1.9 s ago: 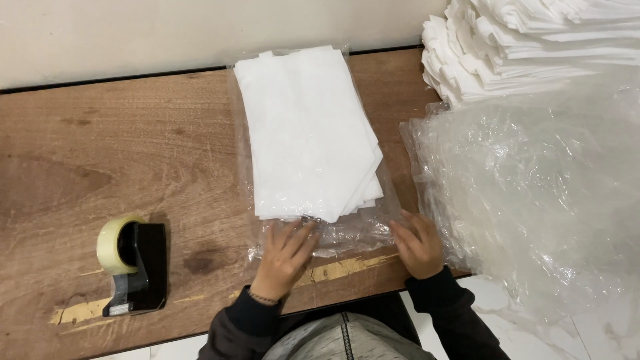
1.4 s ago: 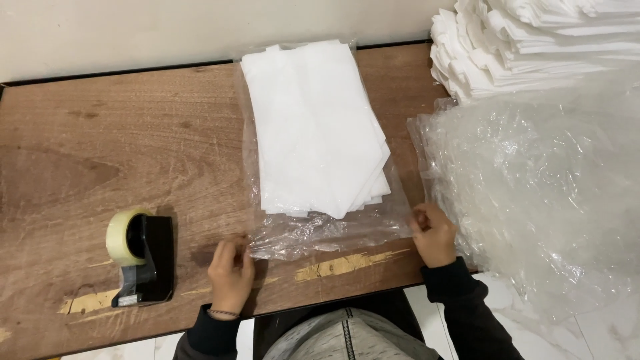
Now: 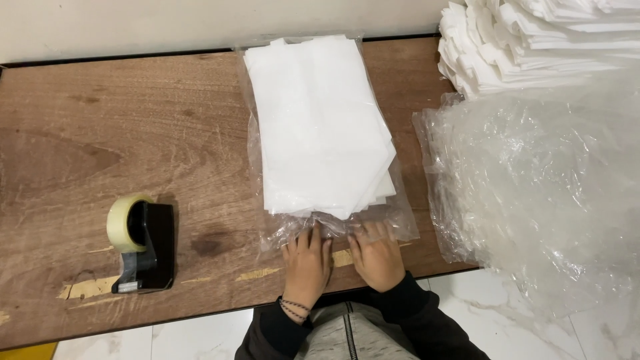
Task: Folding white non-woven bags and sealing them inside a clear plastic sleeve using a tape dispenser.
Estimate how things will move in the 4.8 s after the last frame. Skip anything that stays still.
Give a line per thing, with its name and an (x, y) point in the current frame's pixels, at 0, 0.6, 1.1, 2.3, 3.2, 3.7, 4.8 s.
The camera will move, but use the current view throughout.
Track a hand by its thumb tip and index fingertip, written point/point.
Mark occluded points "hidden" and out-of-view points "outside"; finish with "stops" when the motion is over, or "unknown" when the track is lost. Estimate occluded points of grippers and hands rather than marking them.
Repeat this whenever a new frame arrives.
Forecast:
left hand: (330, 242)/(318, 224) (337, 233)/(331, 233) (337, 234)/(330, 240) (329, 270)/(333, 260) (279, 294)/(279, 284) (290, 263)/(319, 232) (249, 246)/(278, 235)
right hand: (350, 237)/(353, 221) (348, 232)/(348, 229) (361, 235)/(350, 229) (361, 253)/(358, 234) (416, 261)/(413, 262) (394, 233)/(388, 233) (427, 216)/(394, 219)

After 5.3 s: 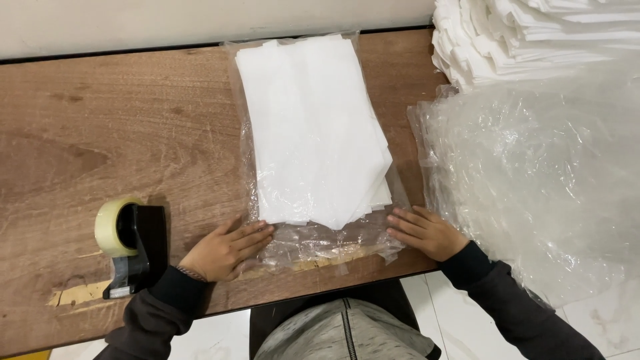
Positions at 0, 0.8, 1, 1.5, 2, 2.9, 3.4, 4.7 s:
left hand: (260, 265)/(273, 241) (250, 246)/(253, 247) (245, 238)/(252, 239) (234, 225)/(242, 233) (249, 210)/(253, 222) (338, 226)/(334, 220) (331, 211)/(329, 207) (296, 207)/(266, 174)
right hand: (403, 239)/(388, 230) (400, 244)/(391, 234) (403, 246)/(388, 233) (408, 202)/(402, 223) (393, 193)/(395, 213) (385, 200)/(376, 195) (370, 191)/(358, 186) (342, 203)/(335, 178)

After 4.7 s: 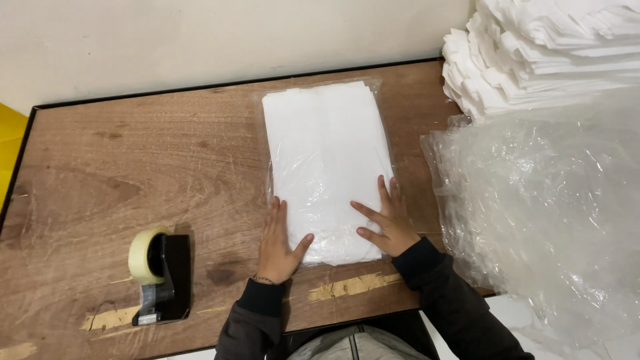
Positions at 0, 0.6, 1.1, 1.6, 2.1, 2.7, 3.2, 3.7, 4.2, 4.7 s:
black tape dispenser with tape roll: (161, 275) (161, 275) (161, 275) (155, 276) (175, 269) (180, 267) (178, 267) (180, 265) (178, 265) (184, 266)
left hand: (314, 236)/(285, 203) (277, 231)/(270, 211) (266, 256)/(266, 243) (144, 332)/(118, 319) (181, 315)/(171, 309) (204, 303)/(180, 303) (204, 302)/(176, 297) (203, 302)/(202, 289) (200, 305)/(205, 294) (201, 302)/(194, 311)
right hand: (358, 231)/(351, 206) (390, 205)/(384, 184) (368, 210)/(364, 200) (171, 299)/(176, 290) (170, 281)/(186, 283) (182, 280)/(191, 284) (171, 283)/(182, 287) (217, 306)/(224, 313) (221, 306)/(229, 314) (224, 303)/(231, 312)

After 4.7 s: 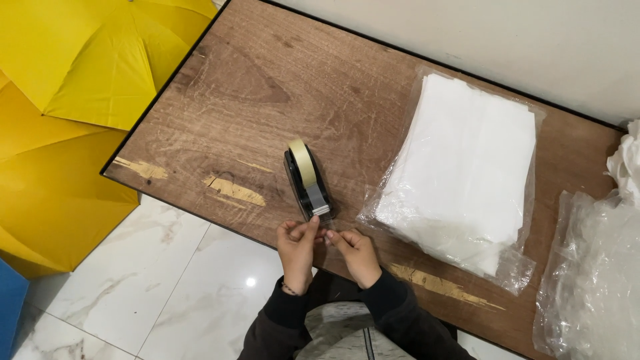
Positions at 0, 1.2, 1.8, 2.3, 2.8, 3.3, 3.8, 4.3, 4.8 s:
clear plastic sleeve of white bags: (461, 169) (461, 169) (464, 168) (450, 165) (451, 166) (448, 166) (449, 165) (448, 166) (455, 166)
strip of clear tape: (326, 230) (356, 246) (525, 286) (514, 253) (513, 249) (498, 244) (500, 246) (499, 241) (510, 244)
left hand: (316, 218)/(299, 222) (352, 239)/(330, 240) (499, 257)/(499, 255) (508, 244)/(503, 240) (506, 244)/(501, 243) (509, 251)/(502, 245) stops
right hand: (327, 230)/(325, 240) (356, 257)/(352, 264) (552, 295)/(540, 290) (535, 261)/(523, 255) (524, 252)/(507, 251) (507, 247)/(496, 243) (500, 243)/(512, 248) (503, 240)/(508, 245) (517, 244)/(523, 249)

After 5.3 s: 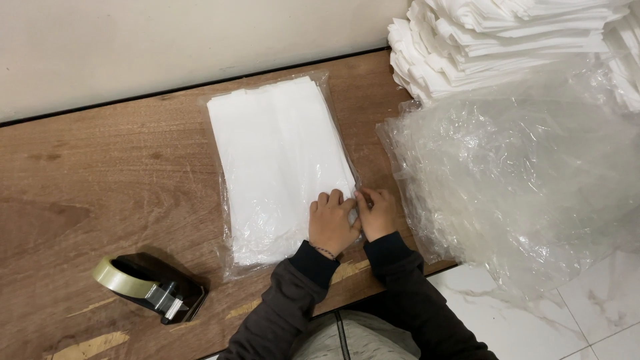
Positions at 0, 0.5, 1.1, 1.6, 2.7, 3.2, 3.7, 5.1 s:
clear plastic sleeve of white bags: (281, 168) (282, 166) (290, 166) (327, 153) stops
black tape dispenser with tape roll: (149, 288) (149, 288) (149, 288) (149, 288) (148, 286) (157, 275) stops
left hand: (358, 218)/(353, 208) (358, 216)/(355, 205) (259, 225)/(242, 219) (294, 210)/(281, 203) (184, 319)/(134, 315) (200, 297)/(161, 298) (201, 293)/(163, 298) (200, 293)/(180, 283)
right hand: (357, 192)/(362, 192) (358, 186)/(359, 193) (355, 184)/(368, 181) (386, 171)/(403, 163) (203, 295)/(186, 281) (188, 267)/(187, 274) (168, 277)/(178, 283) (197, 290)/(204, 295)

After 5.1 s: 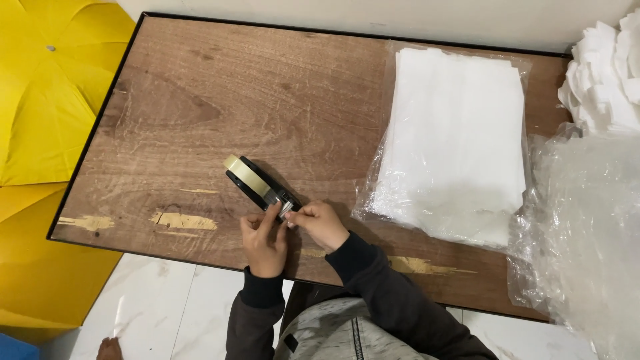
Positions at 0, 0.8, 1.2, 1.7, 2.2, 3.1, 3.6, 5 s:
clear plastic sleeve of white bags: (452, 145) (452, 145) (452, 145) (452, 145) (452, 145) (450, 140) (449, 139) (408, 100)
strip of clear tape: (288, 214) (301, 233) (310, 221) (406, 197) (394, 198) hidden hidden hidden
left hand: (285, 221)/(276, 204) (281, 219)/(285, 209) (283, 219)/(287, 211) (385, 195)/(390, 191) (384, 204)/(385, 201) (384, 206)/(391, 188) (389, 208)/(397, 183) (353, 91)/(330, 95)
right hand: (284, 217)/(287, 225) (294, 220)/(300, 233) (312, 219)/(319, 225) (428, 204)/(418, 202) (402, 199)/(399, 197) (415, 187)/(450, 175) (425, 178)/(451, 175) (458, 96)/(480, 104)

